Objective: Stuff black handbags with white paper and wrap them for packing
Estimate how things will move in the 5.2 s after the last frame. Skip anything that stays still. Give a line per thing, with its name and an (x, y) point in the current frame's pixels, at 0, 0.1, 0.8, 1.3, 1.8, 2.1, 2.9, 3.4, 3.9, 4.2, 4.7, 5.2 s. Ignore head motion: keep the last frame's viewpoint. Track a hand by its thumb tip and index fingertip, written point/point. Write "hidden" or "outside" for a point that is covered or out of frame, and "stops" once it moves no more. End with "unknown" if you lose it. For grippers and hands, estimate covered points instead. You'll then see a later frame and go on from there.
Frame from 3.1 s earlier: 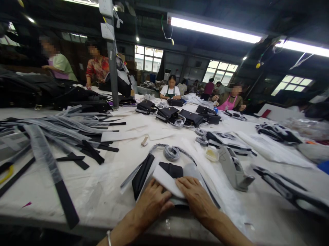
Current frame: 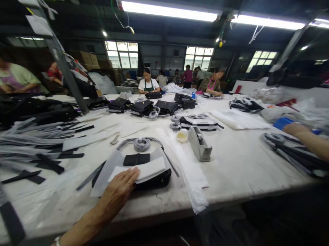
black handbag with wrapped straps: (134, 166) (134, 166) (138, 168) (136, 166) (135, 167) (136, 166) (136, 165) (133, 161) (129, 161) (126, 161) (126, 162) (124, 158)
white foam pad: (138, 171) (138, 171) (142, 169) (139, 172) (135, 175) (137, 174) (138, 171) (130, 166) (125, 166) (120, 166) (122, 166) (117, 158)
long white foam strip: hidden hidden (145, 192) (127, 191) (95, 197) (96, 197) (100, 196) (96, 192) (87, 193) (82, 191) (83, 189) (78, 186)
left hand: (132, 182)/(140, 172) (131, 182)/(140, 172) (132, 179)/(138, 176) (133, 182)/(140, 177) (134, 183)/(141, 174) (138, 184)/(145, 174) (141, 184)/(146, 173) (137, 173)/(142, 165) (127, 175)/(134, 166) (124, 176)/(132, 168) (115, 176)/(128, 166) (111, 171)/(119, 158)

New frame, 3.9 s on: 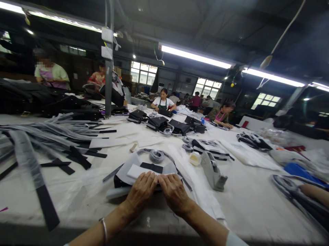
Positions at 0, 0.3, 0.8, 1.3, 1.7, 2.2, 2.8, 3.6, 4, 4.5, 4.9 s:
black handbag with wrapped straps: (150, 171) (149, 170) (149, 169) (148, 165) (148, 163) (147, 167) (155, 171) stops
white foam pad: (151, 175) (149, 173) (150, 174) (146, 165) (144, 163) (145, 164) (160, 177) stops
long white foam strip: (118, 193) (119, 189) (119, 187) (117, 183) (114, 185) (115, 186) (130, 191) stops
clear plastic wrapping strip: hidden hidden hidden (195, 184) (192, 188) (174, 194) (172, 198) (174, 165) (172, 163) (168, 155) (167, 160)
left hand: (152, 184)/(158, 176) (151, 184)/(157, 178) (144, 182)/(155, 175) (140, 176)/(149, 166) (142, 170)/(146, 162) (143, 173)/(151, 163) (165, 186)/(168, 180) (165, 188)/(167, 181) stops
right hand: (163, 183)/(158, 178) (162, 186)/(158, 179) (196, 163)/(194, 161) (192, 167)/(190, 168) (186, 173)/(185, 174) (167, 192)/(163, 185) (175, 177)/(171, 175) (167, 160)/(170, 160) (170, 160)/(171, 160) (168, 153)/(167, 153) (166, 155)/(166, 157)

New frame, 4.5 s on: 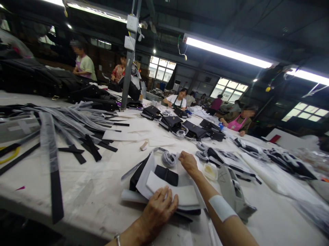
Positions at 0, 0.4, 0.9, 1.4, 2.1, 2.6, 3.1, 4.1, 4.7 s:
clear plastic wrapping strip: (181, 162) (179, 167) (182, 173) (185, 182) (184, 192) (183, 211) (184, 240) (183, 204) (182, 200)
left hand: (173, 204)/(177, 196) (174, 204)/(177, 197) (174, 204)/(177, 196) (173, 204)/(177, 196) (171, 208)/(181, 199) (172, 212)/(184, 203) (172, 212)/(185, 206) (172, 213)/(181, 206) (170, 216)/(183, 205)
right hand: (181, 159)/(180, 159) (178, 161)/(177, 163) (178, 164)/(177, 167) (187, 173)/(184, 173) (185, 212)/(178, 201) outside outside/(181, 243) (180, 191)/(180, 197) (180, 192)/(181, 194)

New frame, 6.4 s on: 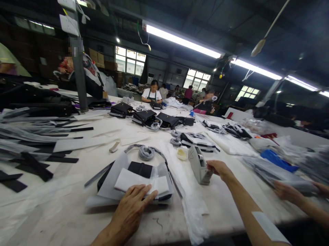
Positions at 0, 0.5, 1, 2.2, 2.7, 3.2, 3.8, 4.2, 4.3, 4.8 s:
black handbag with wrapped straps: (137, 176) (137, 177) (138, 178) (135, 179) (133, 179) (131, 180) (132, 183) stops
white foam pad: (142, 184) (142, 185) (144, 185) (143, 187) (139, 187) (136, 187) (142, 189) (146, 187) (145, 186) (143, 188)
long white foam strip: (102, 202) (101, 203) (102, 203) (100, 204) hidden hidden hidden (108, 211) (107, 210) (104, 211)
piece of clear tape: hidden (210, 186) (152, 183) hidden hidden hidden hidden hidden hidden hidden
left hand: (137, 203)/(157, 192) (137, 205)/(158, 193) (142, 208)/(158, 193) (149, 208)/(157, 195) unknown

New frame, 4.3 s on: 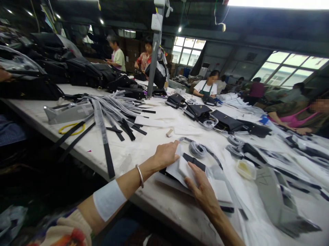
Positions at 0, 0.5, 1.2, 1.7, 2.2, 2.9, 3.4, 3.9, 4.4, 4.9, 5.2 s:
white foam pad: (203, 182) (199, 181) (200, 180) (197, 181) (198, 182) (197, 180) (197, 181) (196, 182) (198, 178) (197, 170) (197, 171)
clear plastic wrapping strip: (211, 185) (211, 183) (211, 183) (210, 185) (210, 185) (211, 183) (210, 184) (211, 186) (213, 184) (218, 184) (217, 185)
left hand: (176, 155)/(178, 143) (171, 154)/(175, 149) (170, 166)/(173, 171) (165, 178)/(170, 172) (172, 176)/(181, 171) unknown
right hand: (187, 178)/(188, 164) (182, 177)/(180, 167) (181, 181)/(187, 164) (175, 186)/(179, 167) (183, 181)/(180, 169) (182, 181)/(180, 169) (182, 181)/(178, 169) (183, 181)/(179, 169) (175, 183)/(181, 168) (186, 171)/(183, 165) (184, 174)/(183, 168)

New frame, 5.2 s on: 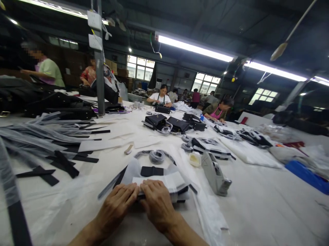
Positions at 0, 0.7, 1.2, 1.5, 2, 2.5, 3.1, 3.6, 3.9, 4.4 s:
black handbag with wrapped straps: (151, 178) (147, 171) (146, 169) (149, 164) (147, 179) (144, 182) (149, 186) stops
white foam pad: (154, 182) (146, 167) (144, 162) (147, 158) (150, 174) (151, 184) (156, 193) (154, 195) stops
long white foam strip: hidden (153, 182) (155, 170) (154, 171) (153, 189) hidden hidden hidden hidden hidden
clear plastic wrapping strip: (172, 187) (161, 173) (159, 164) (160, 160) (167, 183) (164, 192) (168, 193) (166, 193) stops
clear plastic wrapping strip: hidden (197, 182) (173, 192) (121, 233) (124, 235) (115, 233) (149, 167) (145, 166) (139, 166) (139, 170)
left hand: (129, 196)/(140, 189) (122, 186)/(127, 175) (121, 184)/(125, 172) (121, 184)/(127, 170) (129, 185)/(137, 178) (126, 194)/(135, 188) (130, 203)/(138, 198) stops
right hand: (142, 192)/(140, 186) (194, 162)/(192, 162) (162, 187)/(166, 174) (131, 199)/(136, 180) (127, 238)/(125, 234) outside (153, 168)/(149, 169) (150, 166)/(148, 168) (146, 170)/(142, 169) (143, 173)/(143, 169)

